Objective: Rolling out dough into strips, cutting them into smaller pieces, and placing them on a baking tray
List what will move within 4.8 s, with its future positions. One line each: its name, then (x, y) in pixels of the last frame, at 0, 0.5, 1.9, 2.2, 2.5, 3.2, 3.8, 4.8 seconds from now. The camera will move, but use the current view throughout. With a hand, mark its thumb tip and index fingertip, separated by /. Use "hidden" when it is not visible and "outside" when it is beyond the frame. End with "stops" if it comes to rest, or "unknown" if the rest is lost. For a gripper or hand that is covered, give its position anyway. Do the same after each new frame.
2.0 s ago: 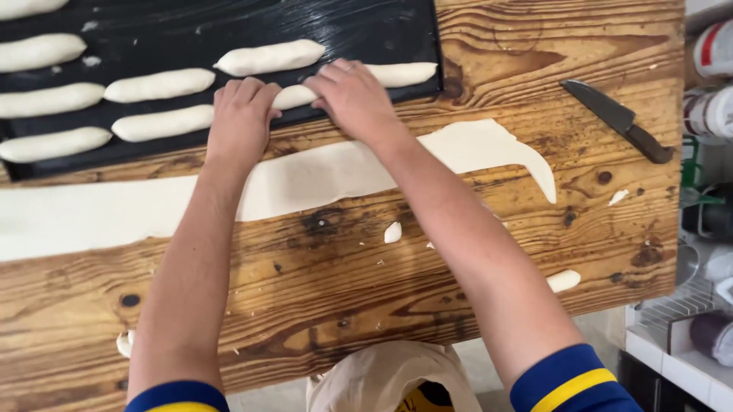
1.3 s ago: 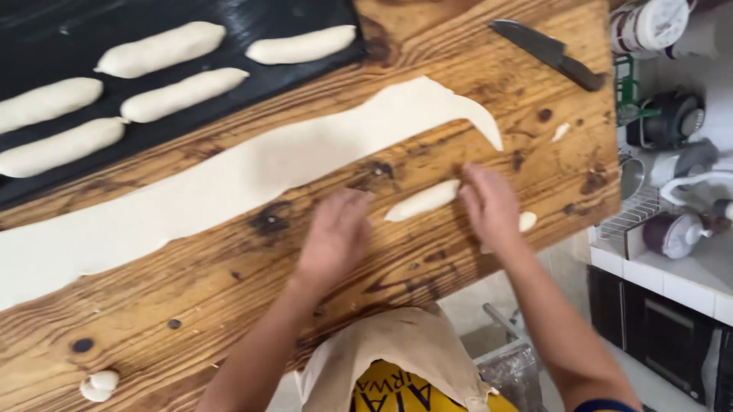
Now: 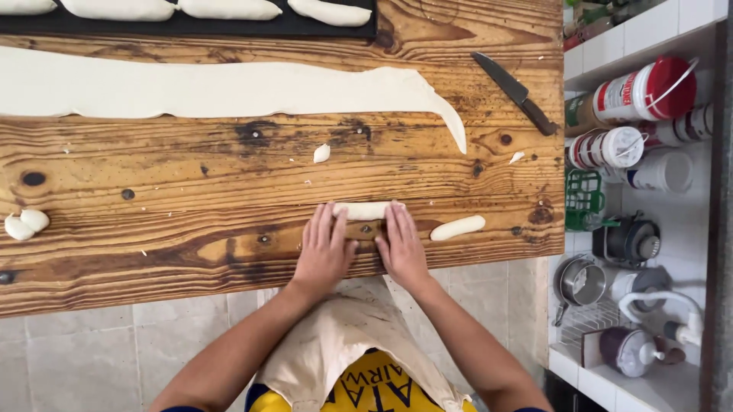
shaped dough roll: (364, 211) (366, 209) (335, 27) outside stops
shaped dough roll: (458, 228) (458, 228) (458, 228) (458, 228) (458, 228) (458, 228) (456, 232) (379, 218)
left hand: (357, 242)/(347, 209) (361, 231)/(354, 201) (316, 41)/(319, 18) outside (307, 12)/outside (308, 25)/(308, 12) (274, 205)/(280, 199) (392, 230)/(383, 186)
right hand: (376, 238)/(385, 208) (377, 227)/(390, 198) (369, 40)/(365, 20) outside (347, 13)/outside (354, 23)/(350, 2) (461, 238)/(462, 219) (376, 220)/(391, 191)

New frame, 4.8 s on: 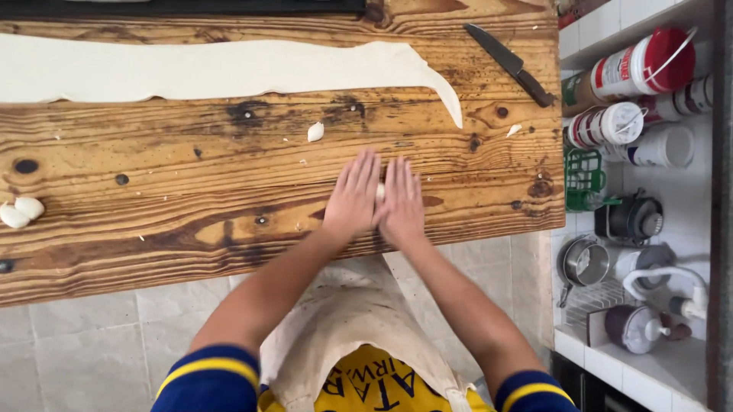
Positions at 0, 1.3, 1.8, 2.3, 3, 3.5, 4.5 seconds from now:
shaped dough roll: (379, 191) outside outside stops
small dough scrap: (315, 132) hidden hidden hidden (313, 166) hidden hidden
two-lobed dough lump: (21, 212) (21, 212) (21, 212) (21, 212) (65, 243) (94, 263) outside
left hand: (392, 202)/(381, 158) outside outside outside (39, 213)/(24, 183) (83, 261)/(75, 242) outside
right hand: (376, 194)/(389, 163) outside outside outside (304, 161)/(307, 137) (160, 224)/(141, 203) outside

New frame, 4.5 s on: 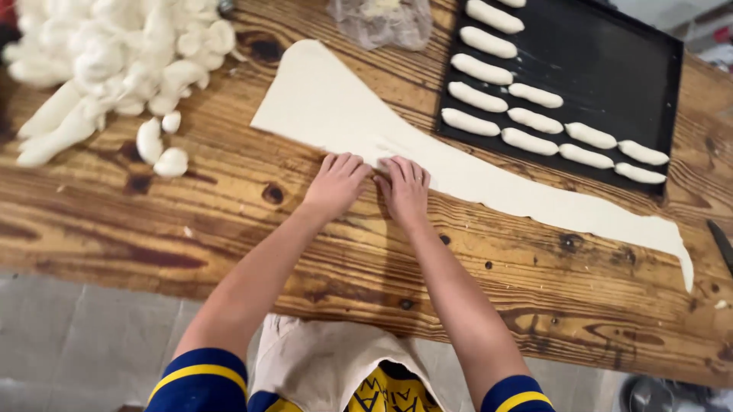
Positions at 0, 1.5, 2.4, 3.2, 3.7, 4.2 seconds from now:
long dough strip: (481, 181) (481, 181) (481, 181) (481, 181) (479, 189) (471, 192)
left hand: (362, 188)/(365, 168) (284, 122)/(254, 92) (287, 135)/(289, 125) (286, 90)/(288, 54) (340, 128)/(351, 96) (387, 168)/(403, 143)
right hand: (377, 180)/(383, 163) (337, 162)/(350, 132) (310, 143)/(309, 124) (363, 131)/(387, 100) (405, 136)/(429, 108) (411, 172)/(425, 147)

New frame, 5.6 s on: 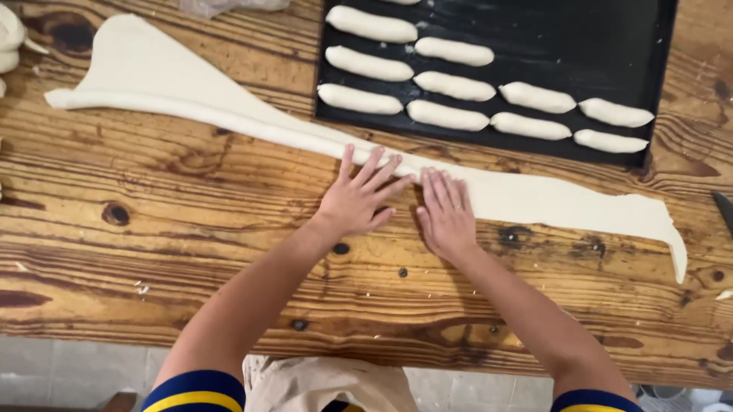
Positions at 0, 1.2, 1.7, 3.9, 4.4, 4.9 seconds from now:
dark kitchen knife: (725, 213) (725, 213) (725, 213) hidden (226, 71) (104, 75)
long dough strip: (395, 165) (408, 173) (432, 167) (391, 158) stops
left hand: (396, 208)/(413, 175) (489, 215)/(510, 181) (531, 207)/(546, 174) (151, 108)/(95, 100) (73, 87)/(23, 68) (74, 86)/(28, 75)
right hand: (427, 191)/(435, 160) (511, 213)/(517, 183) (568, 181)/(585, 151) unknown

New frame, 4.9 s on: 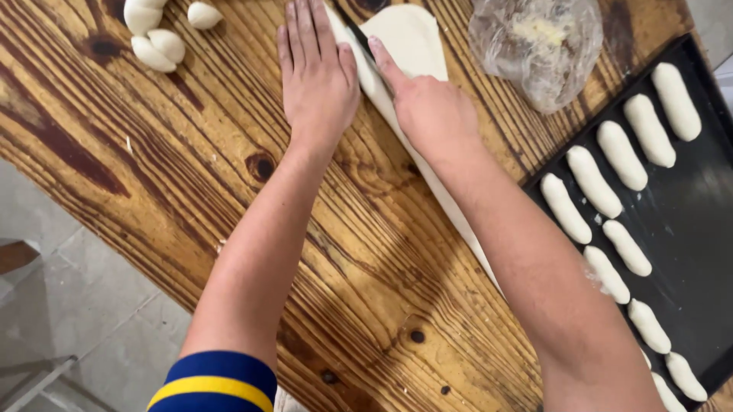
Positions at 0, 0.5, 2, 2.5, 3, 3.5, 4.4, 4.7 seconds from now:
dark kitchen knife: (369, 48) (463, 181) outside outside outside outside stops
thin dough sliver: hidden hidden outside outside outside outside outside (596, 386)
left hand: (344, 42)/outside (349, 47)/(319, 12) outside outside outside outside (586, 408)/(611, 403) (586, 362)/(583, 364)
right hand: (408, 92)/(373, 39) (525, 240)/(479, 186) outside outside outside outside outside outside

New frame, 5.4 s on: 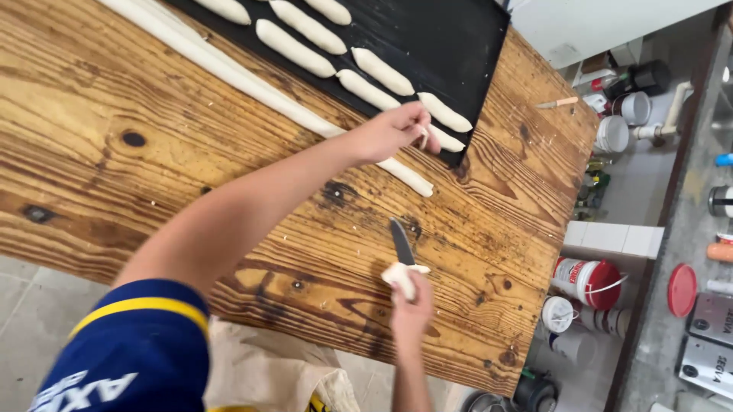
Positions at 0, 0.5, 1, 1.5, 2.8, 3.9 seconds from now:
tapered dough offcut: (401, 277) (300, 172) (278, 194) (300, 274) outside outside
thin dough sliver: (423, 135) (203, 312) (171, 320) outside hidden hidden
left hand: (419, 131)/(417, 135) (213, 281)/(224, 282) (189, 282)/(194, 286) outside outside outside
right hand: (395, 285)/(409, 273) (259, 193)/(257, 159) (247, 210)/(259, 207) (288, 262)/(311, 247) outside outside

